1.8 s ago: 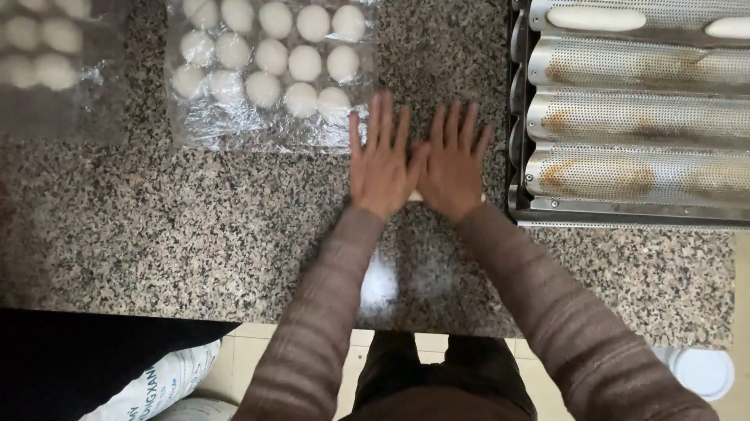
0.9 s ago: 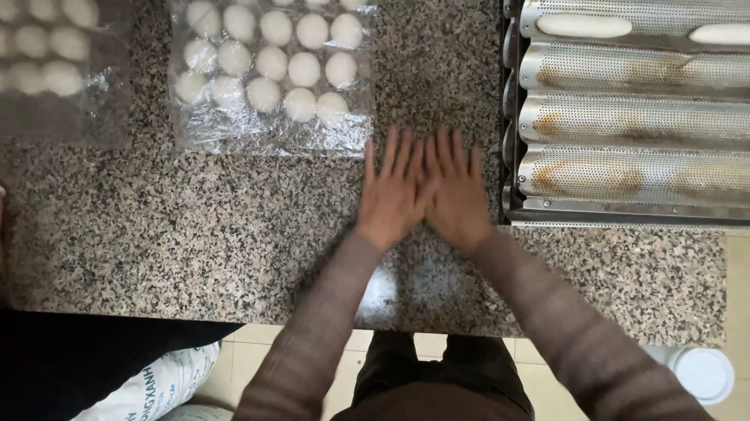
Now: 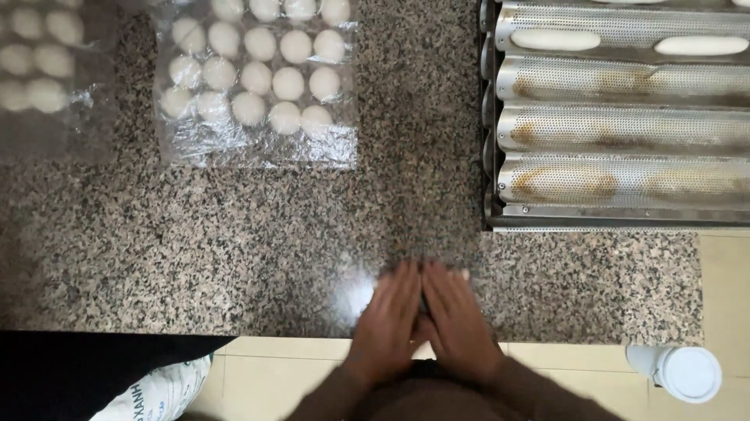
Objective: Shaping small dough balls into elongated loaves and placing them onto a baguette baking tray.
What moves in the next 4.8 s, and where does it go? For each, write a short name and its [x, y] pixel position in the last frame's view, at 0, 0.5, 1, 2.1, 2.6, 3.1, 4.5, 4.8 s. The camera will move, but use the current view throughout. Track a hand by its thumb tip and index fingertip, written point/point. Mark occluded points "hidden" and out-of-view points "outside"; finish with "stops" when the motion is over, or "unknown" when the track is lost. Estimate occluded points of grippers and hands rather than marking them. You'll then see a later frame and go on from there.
white dough piece: [424, 276] [411, 219] [414, 266] [705, 178] outside outside outside outside
left hand: [433, 327]/[420, 277] [423, 185]/[407, 152] [397, 287]/[398, 246] [749, 179]/outside outside outside [537, 200]/[522, 169] [360, 203]/[344, 177]
right hand: [421, 318]/[422, 277] [411, 178]/[430, 142] [430, 288]/[430, 249] outside outside outside [682, 171]/[645, 140] [468, 206]/[436, 166]

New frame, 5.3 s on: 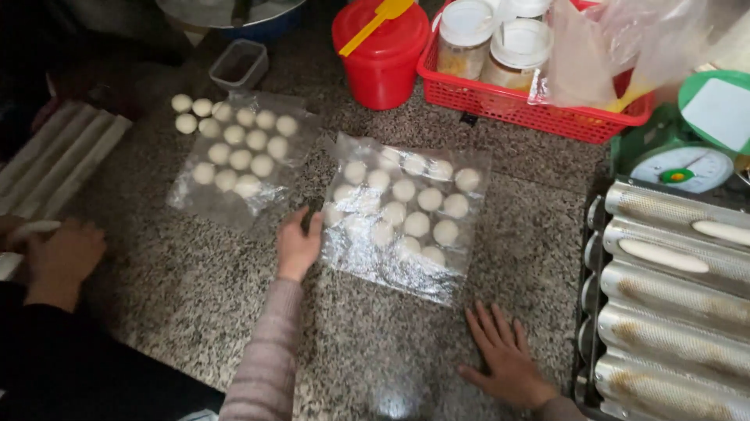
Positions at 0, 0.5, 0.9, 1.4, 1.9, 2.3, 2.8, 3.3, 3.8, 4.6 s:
white dough piece: [355, 172] [355, 172] [356, 170] [358, 169] [420, 257] [471, 340] [482, 350] [486, 355] [507, 392] [485, 356]
left hand: [321, 213]/[310, 207] [339, 174]/[343, 168] [364, 172]/[372, 167] [359, 163]/[348, 171] [417, 257]/[420, 235] [458, 316]/[467, 314] [490, 355]/[481, 354] [471, 347]/[496, 349] [501, 353]/[529, 366] [483, 403]/[487, 378]
right hand: [457, 364]/[466, 310] [445, 364]/[461, 300] [445, 361]/[461, 301] [443, 359]/[460, 299] [465, 305]/[466, 285] [471, 348]/[476, 335] [492, 356]/[467, 370] [483, 342]/[481, 370] [514, 340]/[492, 375] [488, 399]/[484, 372]

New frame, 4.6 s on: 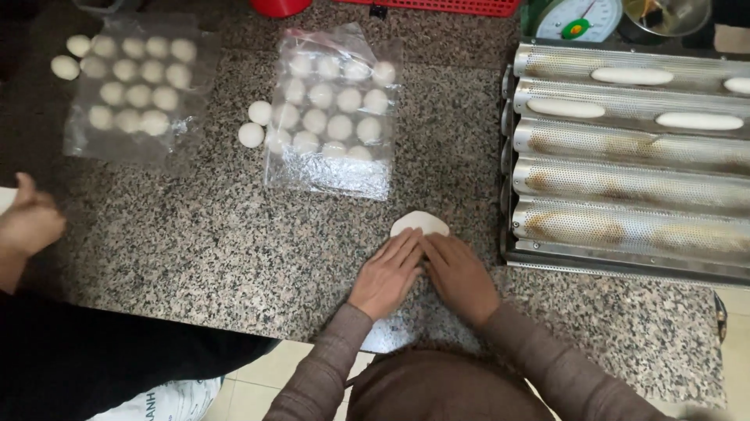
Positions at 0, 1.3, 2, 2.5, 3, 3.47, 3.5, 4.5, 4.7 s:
white dough piece: [420, 228] [418, 227] [419, 228] [419, 233] [418, 237] [416, 237] [418, 235] [420, 254] [422, 255]
left hand: [421, 266]/[423, 244] [419, 261]/[418, 235] [419, 261]/[417, 237] [416, 267]/[416, 245] [415, 270]/[416, 247] [417, 268]/[416, 244] [416, 269]/[416, 245] [417, 287]/[417, 266] [421, 221]/[418, 220]
right hand: [426, 262]/[420, 240] [421, 259]/[418, 239] [421, 261]/[416, 239] [417, 268]/[413, 245] [419, 268]/[415, 247] [422, 269]/[419, 246] [421, 270]/[418, 248] [427, 294]/[417, 266] [432, 230]/[427, 227]

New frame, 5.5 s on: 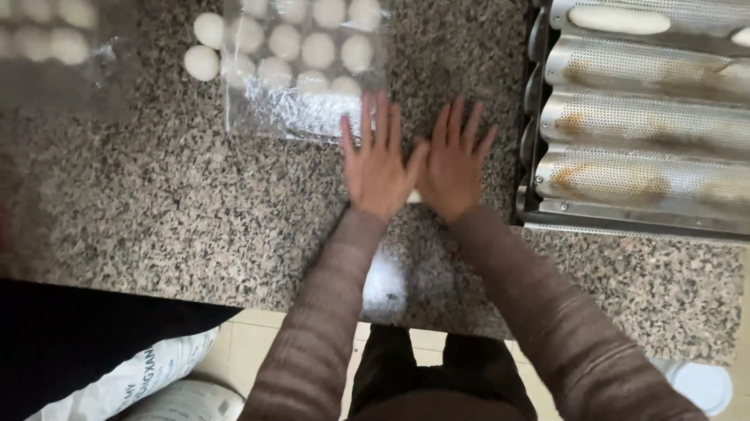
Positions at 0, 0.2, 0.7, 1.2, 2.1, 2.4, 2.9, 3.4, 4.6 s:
white dough piece: [415, 196] [416, 200] [420, 208] [435, 275] [430, 217] [433, 236] [438, 268] [600, 248] [690, 90]
left hand: [431, 143]/[396, 102] [432, 200]/[419, 146] [441, 161]/[417, 119] [446, 335]/[432, 281] [450, 182]/[430, 137] [452, 233]/[435, 187] [425, 284]/[429, 263] [593, 273]/[601, 229] [649, 97]/[657, 86]
right hand: [415, 141]/[445, 102] [411, 191]/[415, 146] [418, 162]/[441, 121] [431, 319]/[430, 278] [431, 177]/[444, 138] [428, 227]/[437, 181] [451, 284]/[451, 266] [639, 268]/[611, 247] outside/[740, 84]

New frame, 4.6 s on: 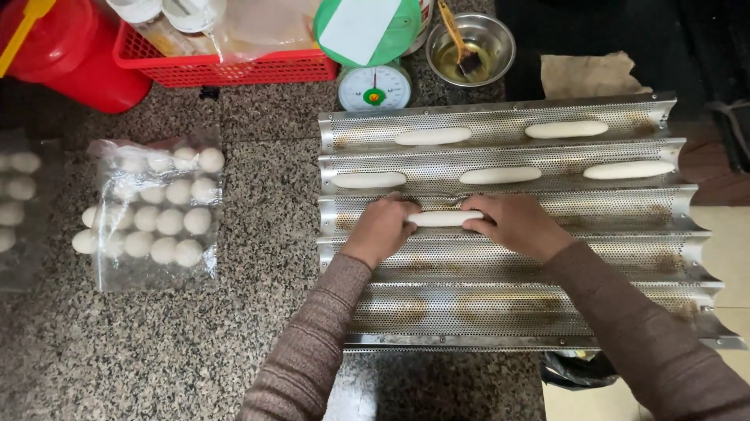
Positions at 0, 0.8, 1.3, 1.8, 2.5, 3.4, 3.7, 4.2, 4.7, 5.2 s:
white dough piece: [86, 242] [86, 242] [86, 242] [111, 211] [160, 343] [181, 348] [187, 336] [208, 373] [86, 410] [241, 327]
left hand: [413, 229]/[421, 218] [197, 315]/[191, 291] [61, 266]/[72, 251] [112, 209]/[110, 211] [126, 350]/[154, 319] [159, 360]/[187, 346] [170, 360]/[208, 339] [149, 349]/[227, 347] outside [221, 375]/[225, 346]
right hand: [467, 225]/[465, 216] [331, 287]/[327, 258] [234, 377]/[238, 318] [236, 377]/[239, 313] [158, 352]/[177, 329] [175, 325]/[174, 361] [174, 318]/[185, 355] [194, 327]/[204, 362] [279, 305]/[278, 293] [256, 370]/[244, 343]

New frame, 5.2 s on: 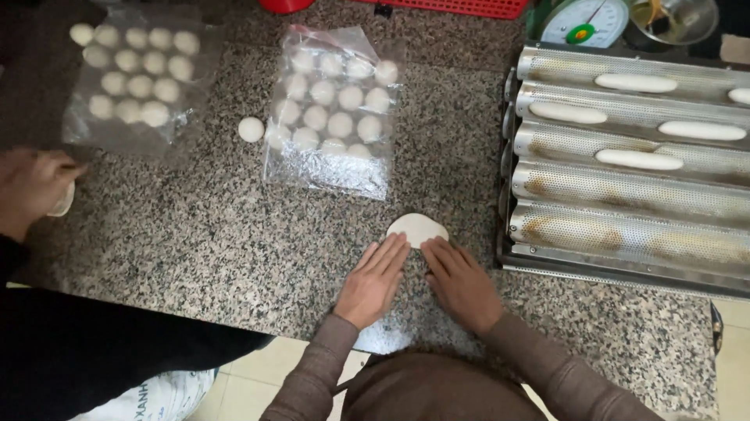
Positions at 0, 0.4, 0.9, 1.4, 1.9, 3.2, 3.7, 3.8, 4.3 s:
white dough piece: [417, 232] [419, 223] [416, 222] [416, 232] [416, 232] [414, 241] [417, 243] stops
left hand: [403, 270]/[411, 243] [414, 236]/[416, 212] [415, 255]/[415, 231] [416, 267]/[416, 238] [415, 266]/[417, 238] [414, 270]/[415, 243] [418, 280]/[415, 254] stops
right hand: [427, 276]/[419, 247] [413, 233]/[415, 210] [422, 256]/[419, 232] [421, 263]/[416, 239] [420, 269]/[417, 240] [424, 268]/[420, 244] [421, 280]/[418, 257] stops

